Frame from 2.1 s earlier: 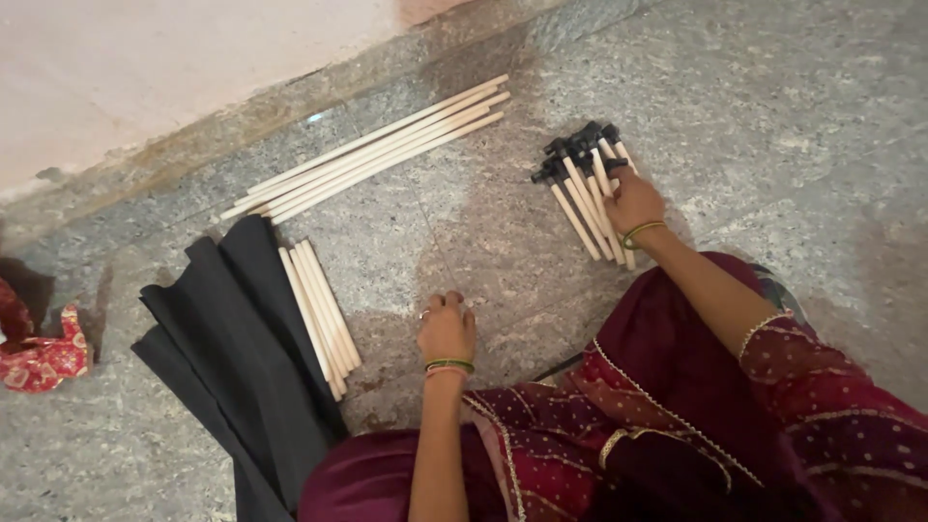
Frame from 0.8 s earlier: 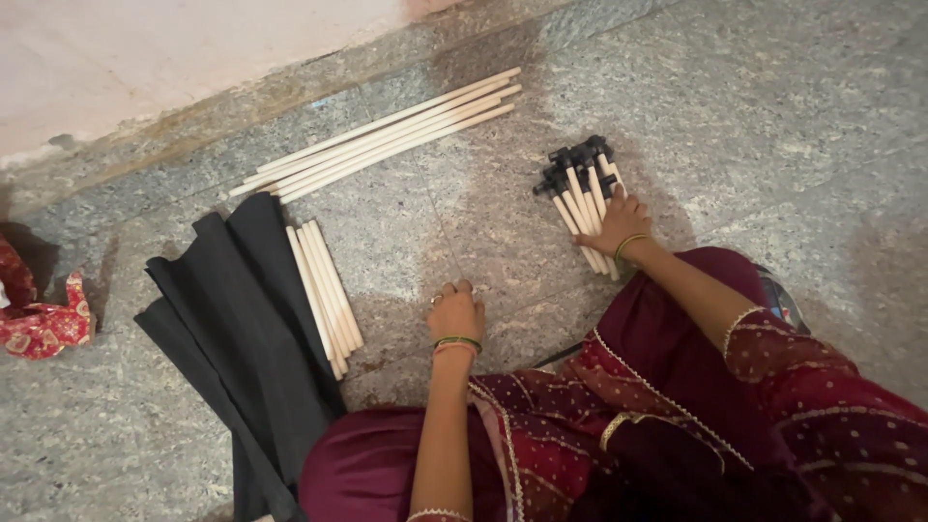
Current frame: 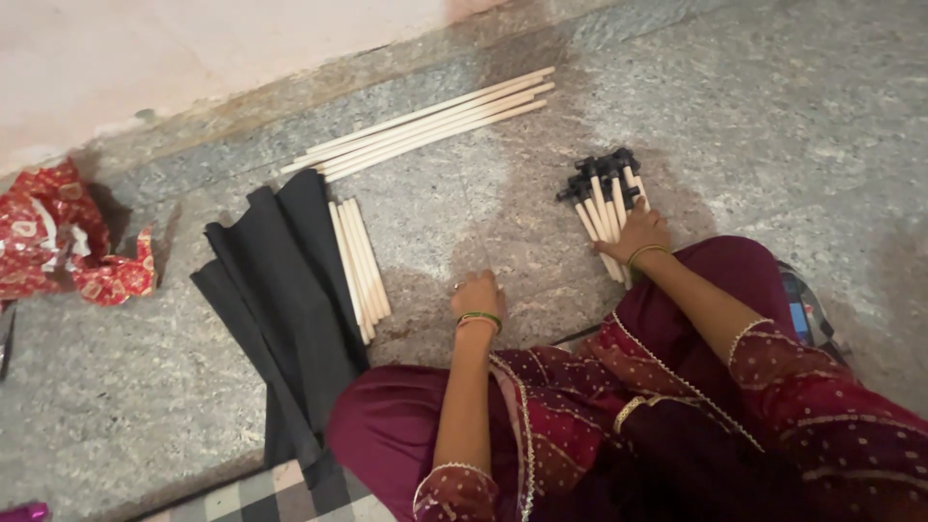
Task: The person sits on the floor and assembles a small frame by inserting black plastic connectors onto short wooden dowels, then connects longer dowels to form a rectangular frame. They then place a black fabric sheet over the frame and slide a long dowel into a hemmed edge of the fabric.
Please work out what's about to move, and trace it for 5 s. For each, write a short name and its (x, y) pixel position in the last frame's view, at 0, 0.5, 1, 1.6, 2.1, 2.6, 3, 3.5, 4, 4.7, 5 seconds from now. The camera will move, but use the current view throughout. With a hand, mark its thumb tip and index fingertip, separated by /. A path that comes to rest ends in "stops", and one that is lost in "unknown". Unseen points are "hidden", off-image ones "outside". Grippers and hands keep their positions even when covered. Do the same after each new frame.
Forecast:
short plain wooden dowel: hidden hidden hidden hidden (354, 245) (477, 216) (488, 241) (496, 237) (540, 241) (526, 257) (529, 265)
short dowel with black connector: hidden hidden hidden hidden hidden hidden hidden (610, 223) (537, 256) (513, 253) (505, 262)
left hand: (502, 293)/(488, 281) (420, 273)/(409, 262) (378, 295)/(363, 283) (374, 295)/(360, 286) (383, 291)/(360, 282) (503, 268)/(494, 248) (531, 280)/(522, 269) (538, 278)/(527, 266) (576, 288)/(568, 276) (500, 242)/(477, 243) (479, 244)/(466, 236)
right hand: (594, 248)/(646, 197) (601, 225)/(636, 182) (605, 231)/(630, 196) (611, 226)/(630, 195) (622, 221)/(633, 192) (607, 219)/(609, 201) (597, 242)/(612, 230) (606, 222)/(611, 224) (562, 259)/(549, 263) (551, 283)/(546, 273) (551, 279)/(543, 269)

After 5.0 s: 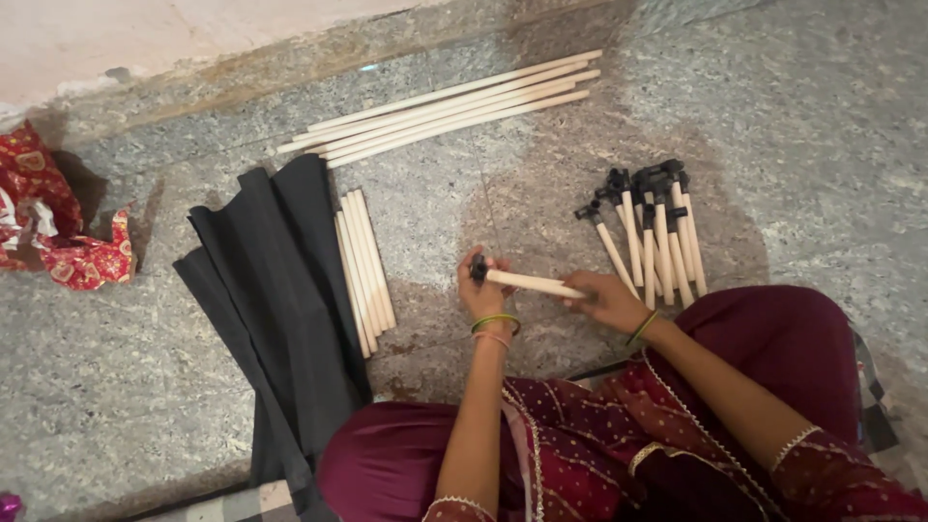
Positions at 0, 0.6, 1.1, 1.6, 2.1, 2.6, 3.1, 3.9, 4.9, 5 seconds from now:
short plain wooden dowel: (542, 286) (565, 247) (572, 243) (566, 249) (566, 252) (563, 256) (560, 266) (550, 259) (559, 255) (552, 260)
short dowel with black connector: (518, 280) (515, 311) (496, 334) (487, 261) (491, 261) (485, 260) (482, 266) (467, 266) stops
left hand: (491, 259)/(478, 248) (490, 248)/(489, 244) (496, 247)/(482, 229) (504, 250)/(493, 232) (512, 252)/(491, 234) (498, 243)/(489, 234) (495, 244)/(491, 237) (471, 250)/(477, 265) (480, 246)/(482, 254) (480, 246)/(482, 258)
right hand: (566, 303)/(557, 291) (596, 268)/(593, 257) (609, 254)/(604, 237) (606, 258)/(599, 240) (606, 260)/(597, 243) (604, 265)/(593, 246) (599, 276)/(591, 266) (609, 255)/(607, 246) (600, 257)/(603, 249) (598, 261)/(600, 252)

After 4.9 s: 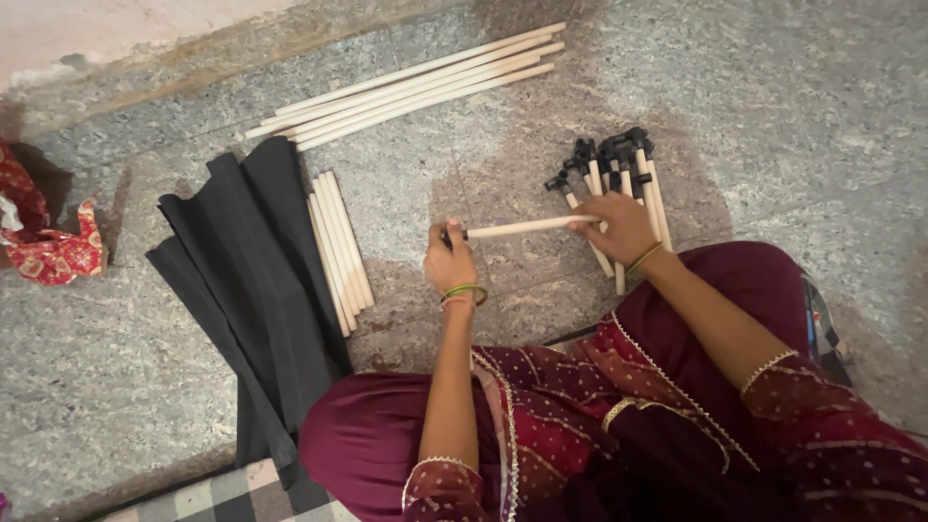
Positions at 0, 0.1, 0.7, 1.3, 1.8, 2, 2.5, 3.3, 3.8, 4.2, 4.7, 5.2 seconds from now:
short plain wooden dowel: (531, 226) (525, 231) (524, 244) (524, 248) (521, 239) (519, 243) (520, 247) (457, 205) (471, 198) (478, 203) (481, 204) (486, 204)
short dowel with black connector: (447, 239) (445, 241) (451, 242) (434, 325) (449, 242) (448, 241) (434, 322) (371, 250) (405, 309) (408, 311) (412, 312) (416, 312)
short dowel with black connector: (580, 213) (580, 213) (580, 213) (580, 213) (580, 213) (580, 213) (580, 213) (579, 222) (565, 227) (571, 224) stops
left hand: (452, 220)/(455, 229) (452, 221)/(455, 234) (456, 227)/(454, 238) (460, 227)/(459, 234) (451, 223)/(451, 236) (451, 224)/(452, 235) (455, 226)/(456, 231) (370, 228)/(379, 224) (372, 222)/(387, 222) (378, 222)/(395, 222) (383, 221)/(399, 223) (390, 220)/(403, 222)
right hand: (571, 225)/(574, 217) (569, 229)/(571, 221) (571, 247)/(566, 248) (568, 250)/(563, 262) (561, 242)/(561, 234) (563, 248)/(560, 244) (561, 251)/(557, 258) (574, 229)/(574, 204) (566, 216)/(573, 213) (562, 215)/(571, 212) (563, 217)/(572, 206) (562, 218)/(571, 198)

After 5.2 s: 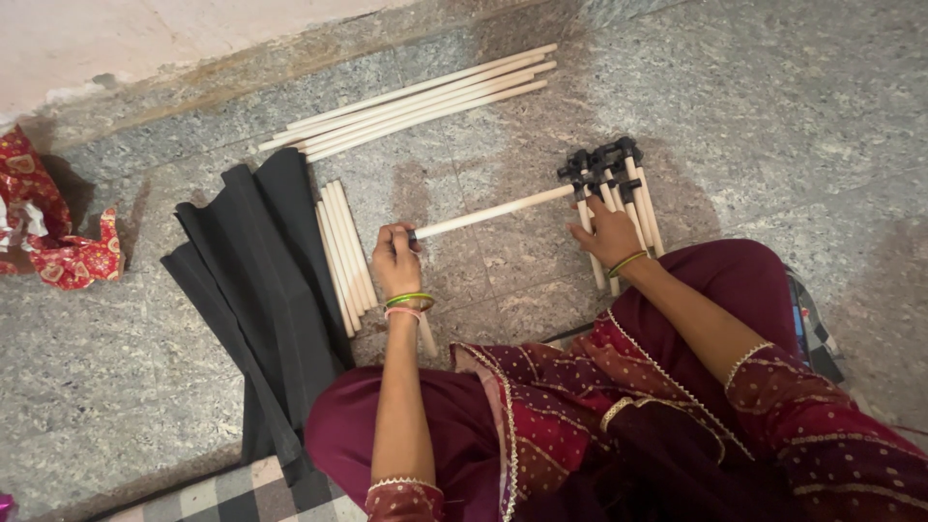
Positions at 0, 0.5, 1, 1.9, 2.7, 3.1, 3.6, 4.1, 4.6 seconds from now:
short plain wooden dowel: (493, 212) (494, 212) (491, 210) (504, 212) (502, 213) (499, 212) (495, 221) (504, 226) (512, 229)
short dowel with black connector: (423, 319) (425, 322) (424, 323) (436, 314) (429, 322) (430, 322) (427, 332) (412, 257) (426, 256)
short dowel with black connector: (589, 232) (589, 232) (591, 228) (541, 220) (597, 225) (590, 240) (587, 249) (612, 262) (615, 272)
left hand: (398, 227)/(411, 229) (400, 227)/(413, 228) (395, 225)/(407, 226) (415, 226)/(430, 229) (403, 225)/(421, 228) (405, 225)/(419, 231) (401, 228)/(419, 237) (414, 236)/(428, 239) (428, 233)/(437, 237)
right hand: (569, 226)/(578, 206) (569, 229)/(577, 208) (569, 219)/(585, 198) (580, 206)/(573, 203) (596, 194)/(578, 186) (605, 187)/(581, 189) (595, 197)/(578, 184) (600, 194)/(576, 203) (603, 191)/(581, 220)

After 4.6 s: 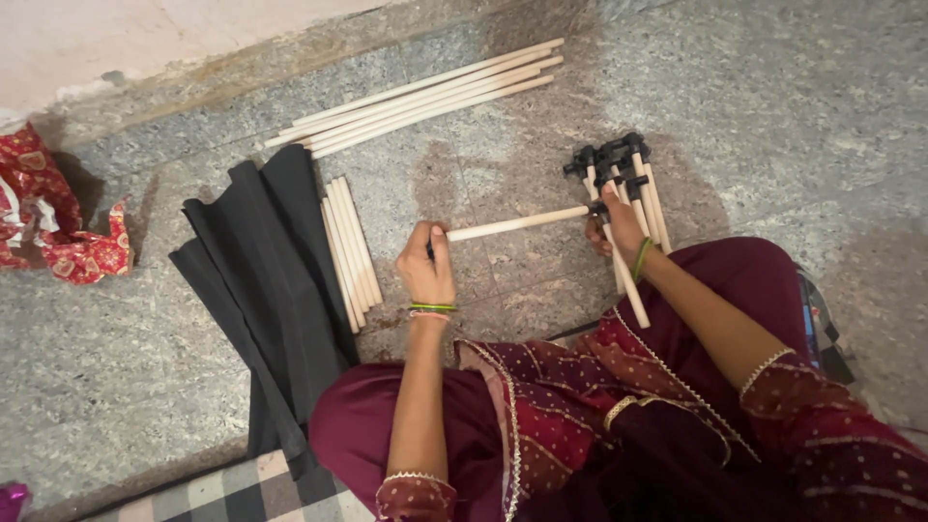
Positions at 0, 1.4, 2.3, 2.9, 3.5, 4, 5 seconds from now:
short plain wooden dowel: (518, 223) (515, 181) (498, 221) (504, 224) (524, 239) (529, 239) (502, 196)
short dowel with black connector: (431, 251) (445, 295) (413, 315) (419, 311) (437, 330) (441, 328) (420, 298)
short dowel with black connector: (622, 267) (629, 223) (637, 248) (635, 254) (657, 243) (655, 248) (616, 233)
left hand: (432, 227)/(442, 231) (395, 217)/(428, 214) (381, 234)/(408, 239) (390, 240)/(411, 237) (416, 252)/(442, 283) (419, 237)/(436, 281) (370, 212)/(412, 218)
right hand: (610, 185)/(588, 215) (622, 121)/(600, 141) (593, 159)/(575, 216) (596, 163)/(567, 206) (595, 167)/(595, 220) (598, 166)/(594, 209) (607, 119)/(569, 170)

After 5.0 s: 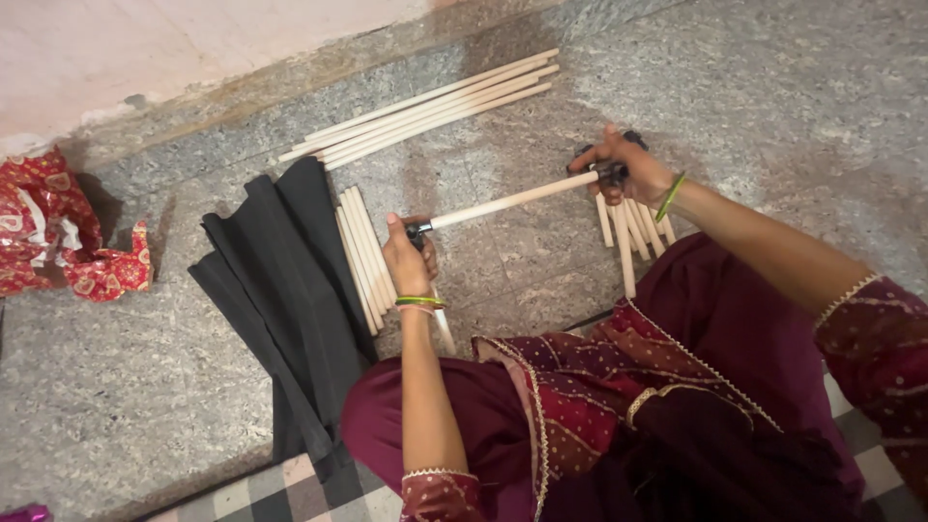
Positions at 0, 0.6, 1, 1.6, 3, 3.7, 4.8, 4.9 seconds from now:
short plain wooden dowel: (513, 200) (469, 168) (475, 171) (434, 180) (422, 201) (413, 195) stops
short dowel with black connector: (436, 300) (434, 293) (441, 293) (445, 268) (467, 287) (482, 263) stops
short dowel with black connector: (622, 236) (582, 146) (586, 153) (528, 135) (472, 148) (465, 130) stops
long wooden dowel: (438, 125) (438, 125) (438, 125) (438, 125) (438, 125) (438, 125) (459, 115) (461, 117)
long wooden dowel: (429, 117) (429, 117) (429, 117) (429, 117) (429, 117) (429, 117) (444, 99) (445, 100)
left hand: (387, 217)/(427, 222) (365, 221)/(403, 217) (370, 222)/(407, 219) (392, 230)/(395, 232) (413, 240)/(393, 236) (468, 236)/(451, 226) stops
right hand: (612, 124)/(576, 174) (600, 173)/(600, 198) (596, 186)/(604, 198) (628, 198)/(617, 192) (617, 232)/(606, 224) (540, 172)/(529, 161) (491, 111)/(486, 88) (499, 113)/(489, 90)

